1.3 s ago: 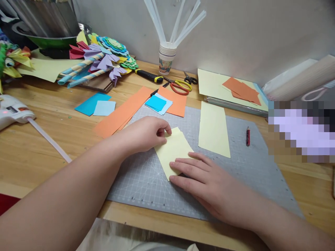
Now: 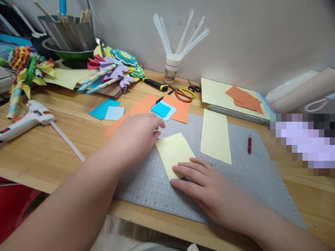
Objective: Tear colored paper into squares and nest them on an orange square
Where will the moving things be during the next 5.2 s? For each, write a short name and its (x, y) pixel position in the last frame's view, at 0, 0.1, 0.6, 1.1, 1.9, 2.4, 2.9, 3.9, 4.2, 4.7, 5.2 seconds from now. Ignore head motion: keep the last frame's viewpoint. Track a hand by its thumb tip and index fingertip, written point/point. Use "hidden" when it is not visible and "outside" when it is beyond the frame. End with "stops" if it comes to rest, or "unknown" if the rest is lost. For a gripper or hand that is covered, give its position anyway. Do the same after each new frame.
pale yellow paper strip: (175, 153) (177, 152) (174, 152) (174, 152) (175, 152) (177, 152) (179, 155) (180, 155) (179, 153) (186, 159) (201, 177)
left hand: (159, 135)/(164, 134) (160, 149)/(165, 147) (159, 179)/(167, 164) (159, 179)/(168, 164) (159, 177)/(168, 166) (159, 179)/(168, 166) (159, 178)/(168, 167) (172, 179)/(175, 165) (181, 177)/(182, 166) (181, 178)/(189, 181) (200, 201)/(214, 211)
right hand: (191, 187)/(171, 184) (190, 188)/(171, 185) (190, 186)/(172, 185) (190, 187)/(171, 185) (189, 189)/(172, 186) (179, 197)/(168, 177) (184, 198)/(173, 183) (209, 179)/(203, 160) (197, 175)/(186, 156) (206, 179)/(200, 178) (218, 204)/(214, 208)

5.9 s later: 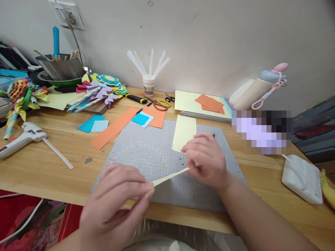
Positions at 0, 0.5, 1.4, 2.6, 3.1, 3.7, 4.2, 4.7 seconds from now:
pale yellow paper strip: (169, 177) (165, 185) (169, 162) (158, 152) (150, 178) (145, 158) stops
left hand: (146, 186)/(151, 193) (154, 163)/(155, 160) (149, 165)/(147, 164) (140, 156)/(141, 137) (133, 173)/(142, 174) (138, 171)/(137, 176) (133, 162)/(126, 143) (136, 167)/(143, 169)
right hand: (190, 157)/(188, 162) (167, 163)/(172, 167) (183, 143)/(185, 149) (176, 152)/(177, 145) (178, 168)/(164, 159) (175, 160)/(164, 152) (157, 188)/(147, 175) (152, 188)/(147, 178)

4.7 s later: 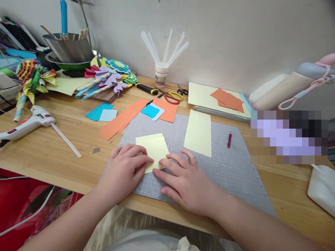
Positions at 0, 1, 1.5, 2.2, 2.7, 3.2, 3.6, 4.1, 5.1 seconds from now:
pale yellow paper strip: (153, 151) (153, 154) (154, 154) (168, 158) (172, 163) (173, 164) (172, 164) (190, 168) (218, 181)
pale yellow paper square: hidden hidden hidden hidden hidden hidden hidden (156, 160) (167, 121)
left hand: (146, 162)/(152, 164) (140, 171)/(136, 179) (150, 153)/(146, 149) (131, 149)/(142, 160) (158, 155)/(167, 147) (157, 155)/(167, 146) (152, 164)/(159, 149) (152, 165)/(158, 148) (170, 118)/(167, 110)
right hand: (163, 186)/(157, 174) (177, 168)/(174, 175) (179, 164)/(179, 170) (190, 150)/(187, 140) (196, 150)/(196, 149) (198, 151)/(198, 152) (203, 156)/(204, 153) (207, 170)/(204, 163) (240, 183)/(235, 170)

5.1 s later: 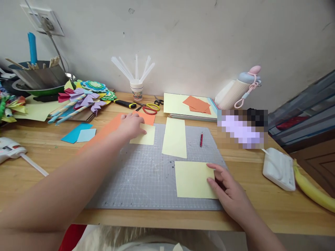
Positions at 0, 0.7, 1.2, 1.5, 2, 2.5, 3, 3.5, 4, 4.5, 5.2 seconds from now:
pale yellow paper strip: (195, 180) (215, 165) (205, 163) stops
pale yellow paper strip: (175, 137) (173, 153) (161, 184) (136, 158) (144, 174) (140, 167) (140, 161) (139, 169) stops
left hand: (148, 130)/(145, 123) (177, 204)/(174, 164) (129, 197)/(138, 190) (128, 172)/(127, 165) (130, 200)/(138, 200) (137, 158)/(138, 159) (140, 183)/(151, 180) (134, 193)/(146, 186) (134, 199)/(150, 191) stops
right hand: (210, 178)/(207, 167) (227, 162)/(230, 153) (214, 178)/(214, 167) (160, 202)/(156, 178) (157, 177)/(151, 167) (154, 164)/(146, 156) (154, 165)/(146, 163) (160, 168)/(147, 170) (161, 168)/(147, 170) (165, 164)/(148, 164) (168, 163)/(147, 163)

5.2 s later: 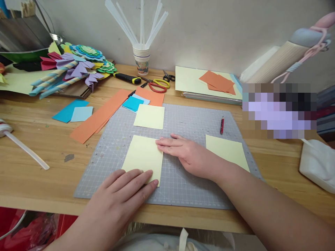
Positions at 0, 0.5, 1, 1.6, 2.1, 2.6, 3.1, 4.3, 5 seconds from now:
left hand: (138, 194)/(159, 183) (144, 191)/(158, 183) (144, 195)/(158, 187) (141, 195)/(158, 187) (142, 195)/(158, 187) (142, 196)/(158, 187) (146, 194)/(159, 184) (151, 197)/(156, 190) (108, 194)/(112, 187)
right hand: (180, 152)/(154, 149) (180, 149)/(155, 150) (181, 149)/(154, 151) (180, 148)/(156, 147) (180, 148)/(156, 146) (182, 148)/(158, 150) (179, 147)/(155, 147) (167, 161)/(158, 162) (167, 161)/(158, 164)

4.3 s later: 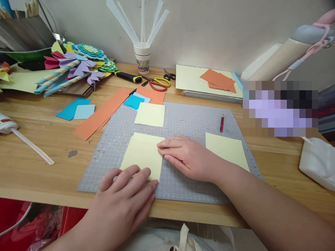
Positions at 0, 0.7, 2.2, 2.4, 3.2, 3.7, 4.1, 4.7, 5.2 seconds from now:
pale yellow paper strip: (143, 155) (142, 158) (142, 157) (141, 157) (143, 160) (142, 162) (147, 206) (166, 188) (165, 166)
left hand: (151, 191)/(156, 185) (109, 188)/(113, 182) (120, 190)/(138, 183) (107, 186)/(121, 181) (145, 162)/(136, 154) (135, 157)/(141, 146) (127, 192)/(138, 179) (140, 190)/(150, 190) (139, 183)/(157, 174)
right hand: (166, 157)/(158, 158) (167, 157)/(157, 160) (170, 199)/(162, 191) (170, 197)/(162, 190) (183, 192)/(175, 175) (159, 190)/(146, 161) (169, 197)/(148, 187) (189, 197)/(178, 193) (181, 176)/(190, 188)

